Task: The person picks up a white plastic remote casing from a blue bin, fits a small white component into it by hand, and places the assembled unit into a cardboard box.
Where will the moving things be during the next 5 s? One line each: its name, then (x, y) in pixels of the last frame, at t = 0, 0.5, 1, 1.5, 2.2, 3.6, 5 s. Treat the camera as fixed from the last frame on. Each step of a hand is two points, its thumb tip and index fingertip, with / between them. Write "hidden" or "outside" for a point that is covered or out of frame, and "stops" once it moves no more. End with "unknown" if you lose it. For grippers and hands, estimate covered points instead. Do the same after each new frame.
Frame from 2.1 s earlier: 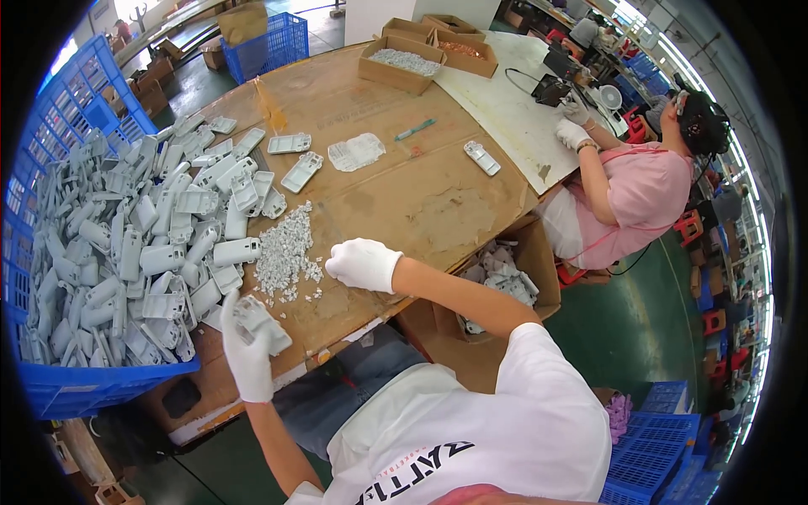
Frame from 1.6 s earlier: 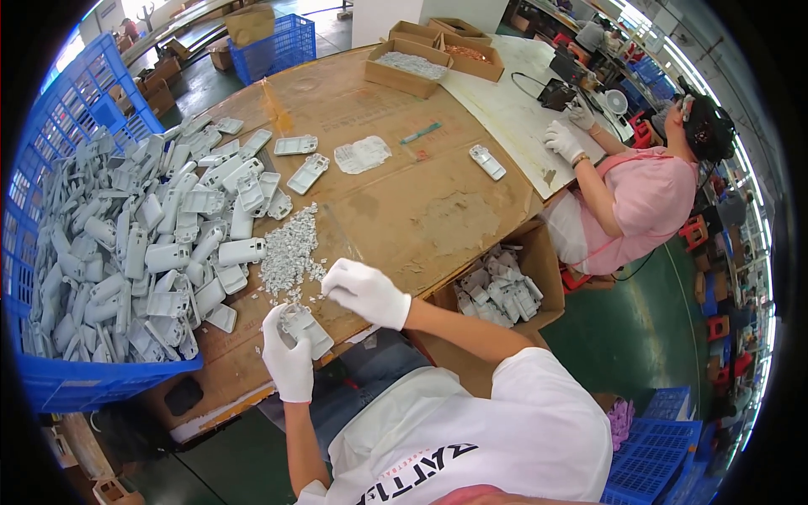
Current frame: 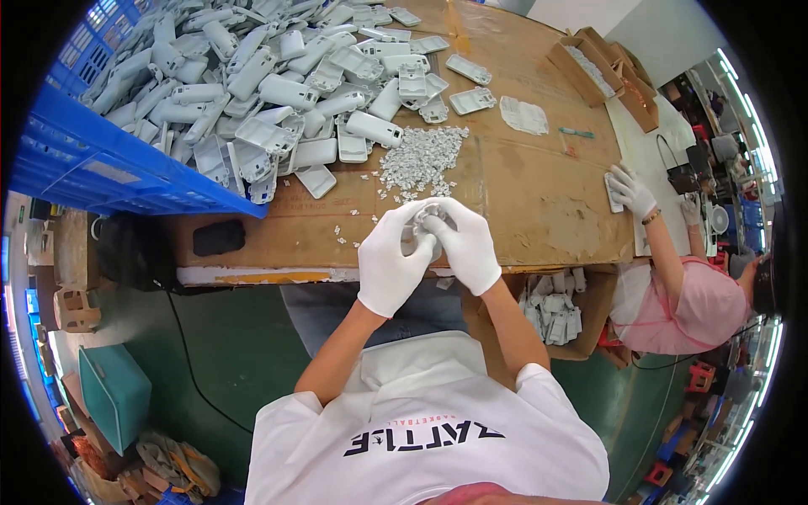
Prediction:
white plastic remote casing: (424, 232) (431, 234) (439, 228) (434, 225) (415, 215) (639, 196) hidden
white plastic remote casing: (314, 153) (314, 153) (314, 153) (314, 153) (314, 153) (314, 153) (321, 138)
left hand: (421, 231)/(419, 206) (422, 228)/(419, 216) (427, 233)/(432, 205) (427, 235)/(429, 208) (404, 232)/(402, 199) (322, 194)/(313, 186) (341, 145)/(336, 136)
right hand: (427, 224)/(428, 201) (434, 230)/(426, 215) (441, 226)/(431, 209) (432, 225)/(427, 216) (424, 262)/(424, 242) (459, 193)/(458, 182) (456, 208)/(452, 204)

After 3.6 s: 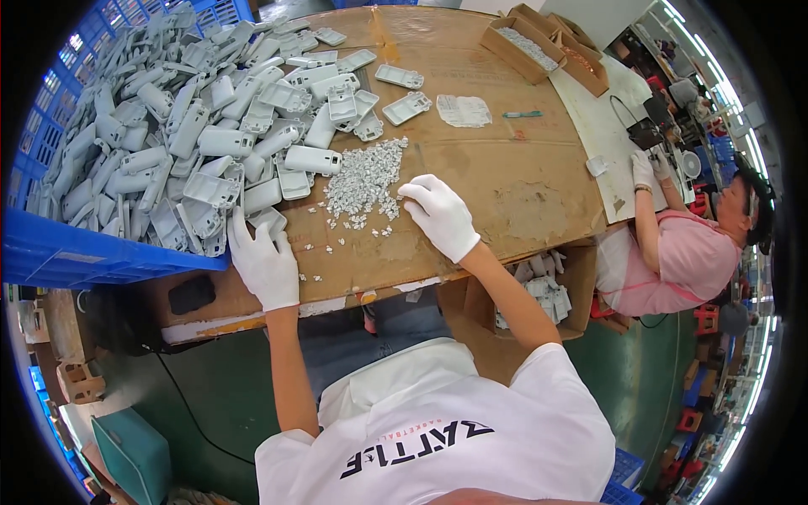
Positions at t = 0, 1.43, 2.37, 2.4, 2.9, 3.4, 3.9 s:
white plastic remote casing: (260, 196) (262, 182) (372, 233) (371, 234) (367, 236) (377, 241) (375, 246)
left hand: (277, 234)/(266, 229) (283, 184)/(276, 177) (364, 234)/(341, 201) (367, 235)/(346, 202) (367, 240)/(356, 217) (372, 249)/(372, 224) (369, 250)/(371, 229)
right hand: (409, 205)/(405, 194) (410, 220)/(404, 217) (385, 231)/(382, 226) (384, 229)/(381, 225) (373, 229)/(369, 214) (374, 234)/(364, 222) (374, 234)/(366, 214)

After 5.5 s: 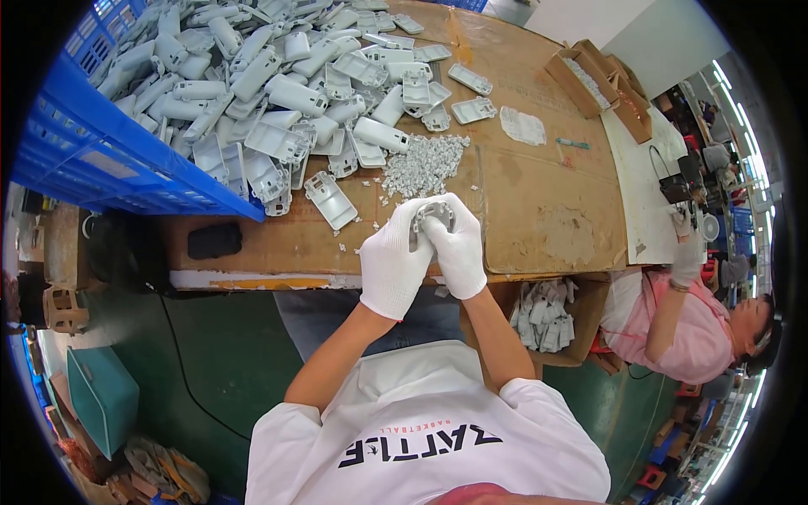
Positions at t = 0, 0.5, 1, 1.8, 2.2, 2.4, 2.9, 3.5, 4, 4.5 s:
white plastic remote casing: (432, 223) (442, 225) (457, 231) (468, 235) (474, 211) (493, 211) (608, 213) stops
white plastic remote casing: (331, 201) (331, 201) (331, 201) (331, 201) (331, 201) (331, 201) (331, 196) (342, 205) (408, 223) (438, 220)
left hand: (424, 232)/(424, 201) (433, 234)/(434, 206) (443, 237)/(446, 207) (450, 243)/(453, 213) (461, 216)/(457, 190) (474, 221)/(468, 194) (339, 208)/(326, 187) (329, 203)/(310, 176) (415, 223)/(410, 193) (424, 228)/(433, 201)
right hand: (427, 220)/(420, 210) (437, 223)/(432, 220) (451, 233)/(445, 213) (456, 231)/(453, 220) (459, 256)/(471, 237) (489, 245)/(494, 228) (589, 219)/(595, 220) (461, 214)/(460, 210) (421, 221)/(421, 214) (434, 213)/(438, 192)

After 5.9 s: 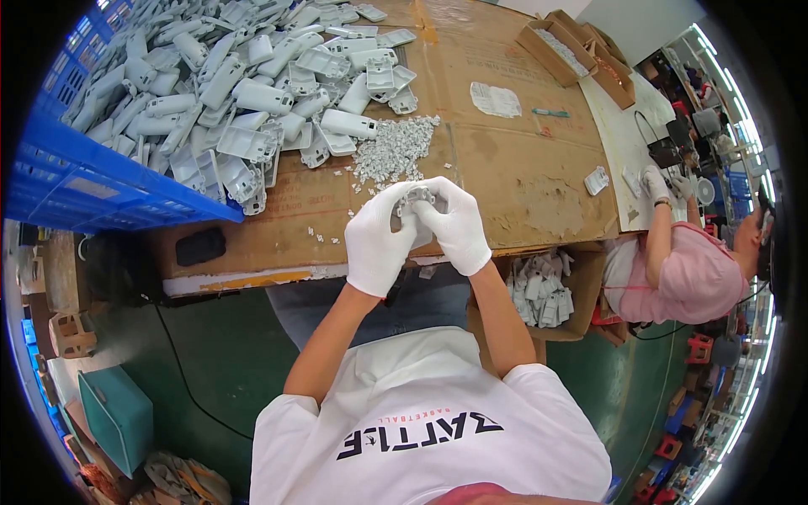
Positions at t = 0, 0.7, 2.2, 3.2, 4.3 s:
white plastic remote casing: (418, 212) (394, 203) (425, 198) (441, 195) (597, 179)
left hand: (407, 211)/(411, 185) (391, 203)/(390, 175) (420, 199)/(419, 173) (441, 192)/(434, 167) (345, 116)/(344, 108)
right hand: (418, 202)/(415, 197) (396, 191)/(396, 190) (425, 186)/(413, 169) (449, 235)/(448, 217) (421, 179)/(423, 174)

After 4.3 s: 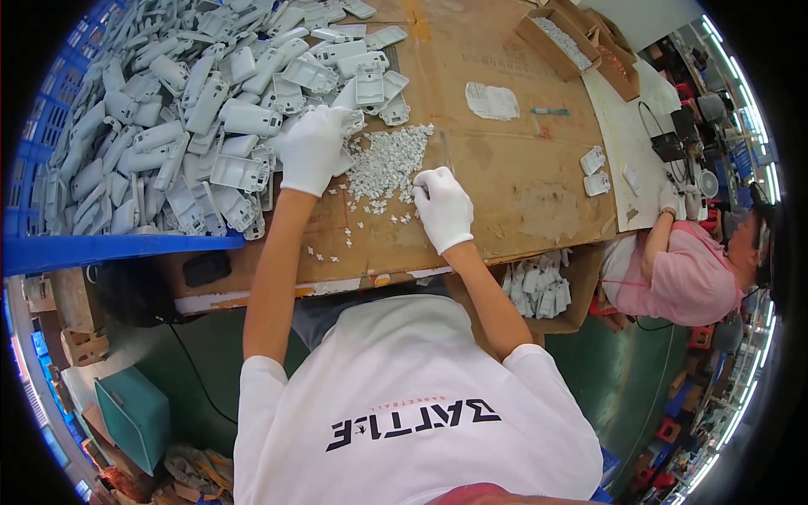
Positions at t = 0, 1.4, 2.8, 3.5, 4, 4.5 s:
white plastic remote casing: (343, 124) (387, 229) (391, 235) (445, 213) (599, 168) (599, 168)
left hand: (336, 129)/(334, 122) (384, 232)/(375, 211) (389, 242)/(380, 220) (422, 224)/(409, 185) (450, 253)/(450, 226) (429, 246)/(417, 219)
right hand: (416, 189)/(418, 184) (391, 220)/(390, 202) (390, 233)/(381, 216) (456, 209)/(454, 200) (558, 153)/(573, 149) (430, 168)/(426, 146)

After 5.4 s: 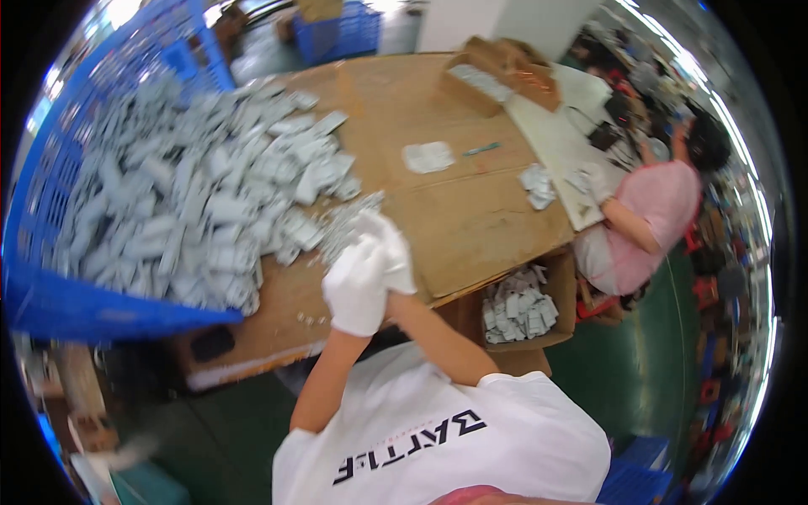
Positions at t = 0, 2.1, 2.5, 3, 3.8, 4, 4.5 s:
white plastic remote casing: (300, 229) (290, 219) (313, 272) (327, 266) (339, 269) (336, 271) (355, 277)
left hand: (381, 265)/(380, 262) (285, 224)/(266, 200) (315, 267)/(304, 240) (331, 264)/(316, 247) (338, 274)/(328, 258) (340, 273)/(332, 262) (347, 275)/(345, 261)
right hand: (360, 237)/(362, 214) (348, 262)/(349, 262) (363, 259)/(359, 256) (336, 254)/(331, 248) (342, 264)/(335, 257) (348, 269)/(334, 255) (360, 272)/(349, 262)

